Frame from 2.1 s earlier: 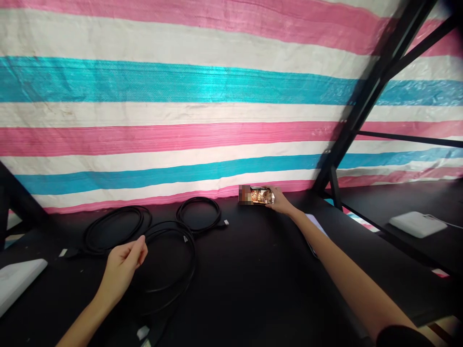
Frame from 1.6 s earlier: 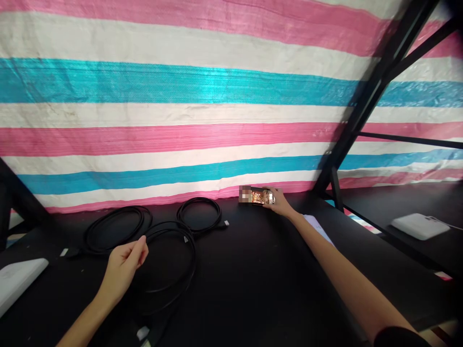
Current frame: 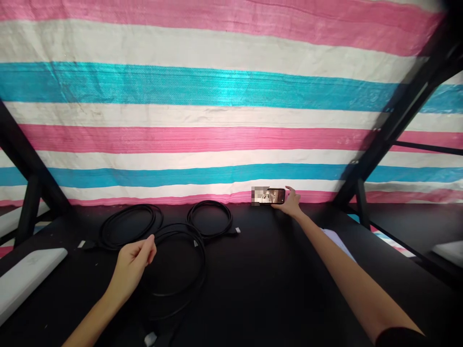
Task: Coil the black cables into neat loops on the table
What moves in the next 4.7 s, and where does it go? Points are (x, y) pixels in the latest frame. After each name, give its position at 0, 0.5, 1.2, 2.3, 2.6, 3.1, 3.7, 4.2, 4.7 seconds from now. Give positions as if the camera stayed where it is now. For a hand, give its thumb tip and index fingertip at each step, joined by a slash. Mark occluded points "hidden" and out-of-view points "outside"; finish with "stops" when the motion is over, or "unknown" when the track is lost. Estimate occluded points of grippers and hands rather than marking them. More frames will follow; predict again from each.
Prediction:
black HDMI cable: (171, 270) (171, 270) (164, 248) (175, 204) (160, 199) (114, 180) (139, 183) (143, 180) (148, 177)
left hand: (154, 236)/(145, 263) (155, 244)/(149, 232) (146, 212)/(137, 233) (165, 156)/(155, 185) (158, 156)/(141, 185) (126, 145)/(128, 170) (144, 146)/(144, 175) (151, 145)/(150, 176) (106, 126)/(121, 171)
right hand: (271, 202)/(285, 187) (214, 243)/(215, 244) (184, 210)/(176, 215) (202, 157)/(202, 158) (201, 168)/(204, 168) (253, 196)/(287, 191) (249, 197)/(283, 189) (266, 153)/(266, 150) (209, 149)/(202, 157)

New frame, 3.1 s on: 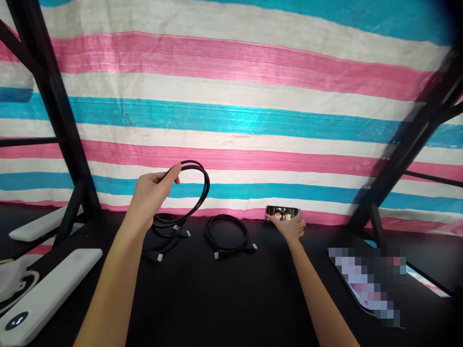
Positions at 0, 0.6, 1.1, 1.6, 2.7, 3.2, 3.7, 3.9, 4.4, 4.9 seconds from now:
black HDMI cable: (181, 194) (199, 198) (211, 196) (219, 195) (203, 212) (225, 211) (231, 211) (226, 202) (223, 224) (241, 185)
left hand: (182, 166)/(177, 185) (195, 167)/(190, 190) (205, 168)/(199, 191) (182, 155)/(182, 187) (201, 173)/(196, 191) (208, 169)/(207, 192) (223, 183)/(211, 200) (210, 177)/(200, 199) (219, 194)/(204, 208) unknown
right hand: (267, 214)/(301, 211) (263, 214)/(297, 209) (286, 176)/(284, 173) (250, 174)/(239, 178) (211, 202)/(215, 205) (234, 185)/(234, 193) (263, 175)/(254, 185) (254, 177)/(251, 185) (231, 189)/(229, 199) (278, 178)/(258, 183)

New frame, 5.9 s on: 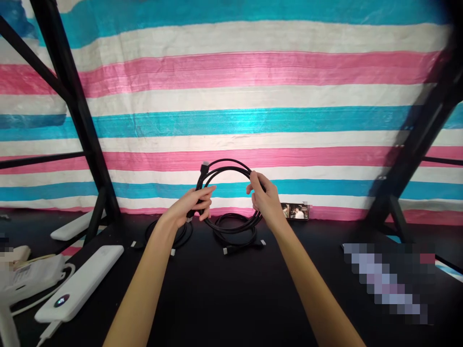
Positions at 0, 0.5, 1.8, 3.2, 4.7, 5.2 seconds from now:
black HDMI cable: (230, 196) (229, 199) (224, 220) (237, 190) (236, 226) (235, 229)
left hand: (218, 188)/(200, 202) (217, 186)/(203, 203) (218, 184)/(222, 208) (221, 190)/(218, 210) (247, 234)/(264, 248) (226, 213)/(221, 214)
right hand: (250, 173)/(244, 179) (246, 176)/(241, 168) (236, 186)/(230, 184) (252, 180)/(260, 194) (250, 218)/(249, 214) (253, 224)/(250, 213)

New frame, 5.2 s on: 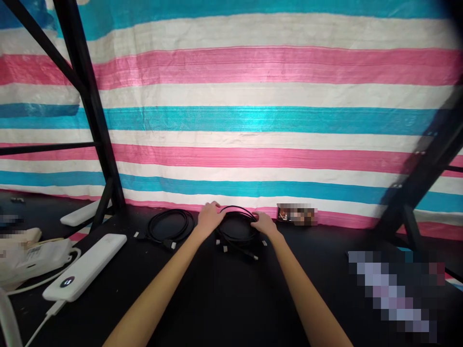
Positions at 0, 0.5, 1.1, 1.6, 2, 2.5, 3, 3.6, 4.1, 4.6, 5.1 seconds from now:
black HDMI cable: (171, 226) (171, 226) (171, 226) (171, 226) (172, 231) (149, 185) (221, 191) (226, 198) (230, 206) (223, 181) (178, 197)
left hand: (229, 211)/(224, 212) (221, 223)/(216, 218) (205, 209)/(198, 205) (168, 212)/(161, 209) (171, 214)/(164, 212) (181, 172)/(169, 182) (208, 160)/(189, 184) (197, 162)/(199, 177) (196, 162)/(197, 177) (139, 158)/(138, 166) (155, 147)/(160, 171)
right hand: (255, 224)/(253, 212) (254, 223)/(253, 220) (254, 216)/(254, 214) (243, 200)/(241, 199) (243, 197)/(241, 194) (227, 200)/(231, 192) (234, 197)/(231, 200) (249, 179)/(241, 188) (246, 177)/(239, 190) (290, 164)/(282, 178) (252, 241)/(241, 240)

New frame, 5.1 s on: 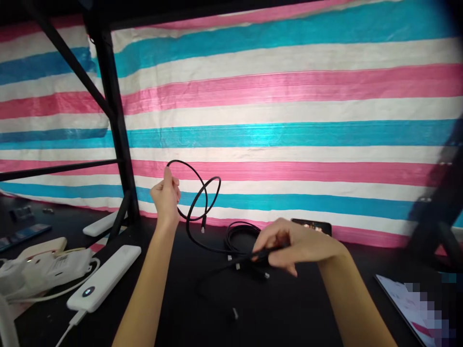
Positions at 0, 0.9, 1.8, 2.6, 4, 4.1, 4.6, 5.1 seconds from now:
black HDMI cable: (203, 217) (219, 209) (248, 218) (262, 239) (260, 232) (266, 231) (277, 192) (283, 185)
left hand: (173, 166)/(177, 187) (146, 167)/(162, 187) (199, 176)/(199, 216) (255, 197)/(258, 223) (246, 196)/(229, 215) (247, 199)/(229, 217) (243, 194)/(235, 196) (219, 180)/(210, 180)
right hand: (266, 258)/(255, 256) (345, 177)/(334, 189) (239, 212)/(245, 184) (256, 196)/(267, 203) (236, 209)/(235, 200) (241, 207)/(238, 201) (313, 177)/(310, 190) (335, 177)/(328, 198)

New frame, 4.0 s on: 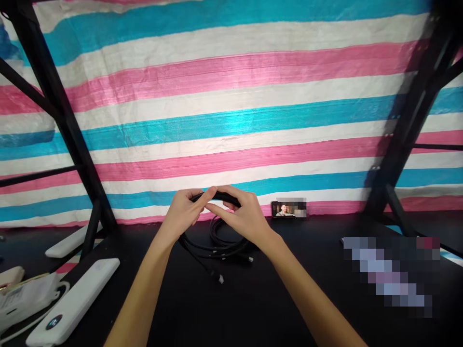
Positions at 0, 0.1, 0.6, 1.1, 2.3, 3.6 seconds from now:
black HDMI cable: (213, 226) (216, 223) (240, 179) (254, 171) (228, 215) (227, 224)
left hand: (217, 188)/(202, 209) (218, 190)/(202, 211) (217, 186)/(210, 188) (189, 174)/(183, 176) (217, 189)/(193, 209) (222, 189)/(202, 217)
right hand: (208, 203)/(208, 193) (212, 200)/(211, 194) (277, 159)/(277, 173) (297, 156)/(293, 178) (241, 173)/(231, 184) (227, 187)/(229, 191)

